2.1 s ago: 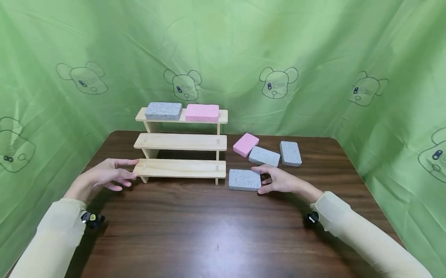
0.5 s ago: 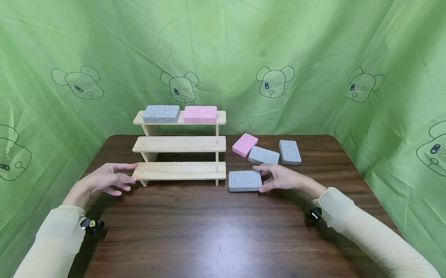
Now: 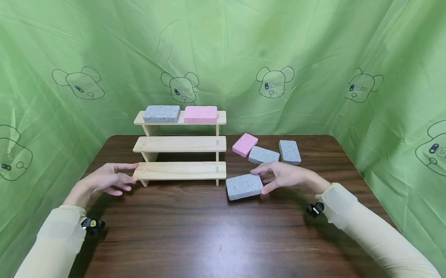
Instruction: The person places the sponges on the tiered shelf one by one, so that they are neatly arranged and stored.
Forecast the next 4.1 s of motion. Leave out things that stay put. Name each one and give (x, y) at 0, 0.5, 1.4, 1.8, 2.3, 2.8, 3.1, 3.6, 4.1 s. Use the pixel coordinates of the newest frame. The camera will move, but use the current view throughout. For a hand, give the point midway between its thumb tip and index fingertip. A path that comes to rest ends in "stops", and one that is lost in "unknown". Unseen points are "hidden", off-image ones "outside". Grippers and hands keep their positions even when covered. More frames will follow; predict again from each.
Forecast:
blue-gray speckled sponge: (244, 187) (240, 177) (194, 149) (176, 141) (163, 140) (160, 142) stops
right hand: (256, 182) (251, 173) (208, 149) (190, 141) (176, 140) (171, 141) stops

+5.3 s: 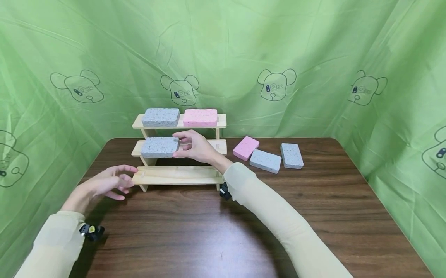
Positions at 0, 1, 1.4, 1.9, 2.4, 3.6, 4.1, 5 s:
right hand: (170, 146) (172, 146) (188, 147) (243, 140) (268, 150) (272, 160) (273, 164) (274, 169)

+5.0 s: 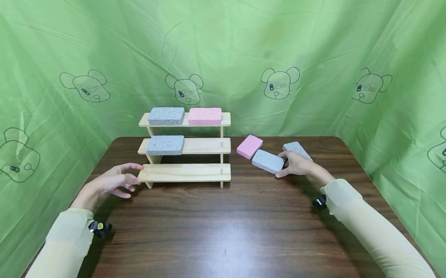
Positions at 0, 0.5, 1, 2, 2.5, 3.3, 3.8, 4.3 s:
blue-gray speckled sponge: (268, 161) (267, 161) (266, 161) (264, 162) (259, 159) (242, 151) (231, 142) (221, 131)
right hand: (277, 167) (277, 164) (277, 163) (276, 163) (272, 160) (253, 150) (244, 144) (233, 133)

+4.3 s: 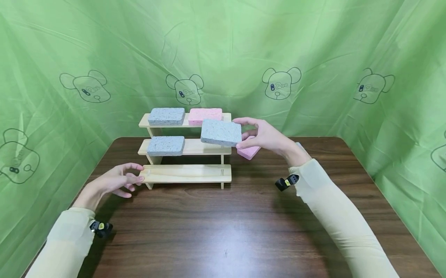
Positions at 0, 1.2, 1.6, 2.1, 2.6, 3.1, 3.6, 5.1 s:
blue-gray speckled sponge: (221, 132) (208, 130) (206, 136) (206, 140) (207, 143) stops
right hand: (234, 134) (220, 131) (218, 136) (218, 139) (218, 141) (218, 142) (218, 141) (225, 138)

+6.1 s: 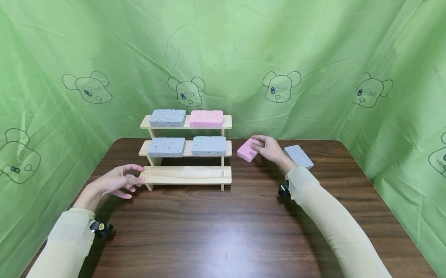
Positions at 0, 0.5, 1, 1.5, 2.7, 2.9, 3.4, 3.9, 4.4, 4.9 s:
pink sponge: (248, 150) (252, 151) (253, 159) (253, 160) (258, 159) (259, 159) (258, 154) (257, 156) (256, 159) (264, 162)
right hand: (251, 142) (257, 154) (256, 164) (258, 159) (259, 163) (259, 162) (260, 161) (259, 162) (259, 162) (264, 164)

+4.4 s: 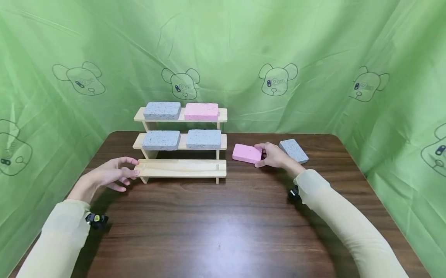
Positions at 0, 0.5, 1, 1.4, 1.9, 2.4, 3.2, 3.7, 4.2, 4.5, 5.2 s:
pink sponge: (247, 154) (249, 157) (225, 164) (189, 170) (165, 166) (157, 170) stops
right hand: (255, 156) (259, 159) (235, 165) (200, 171) (175, 169) (166, 170) stops

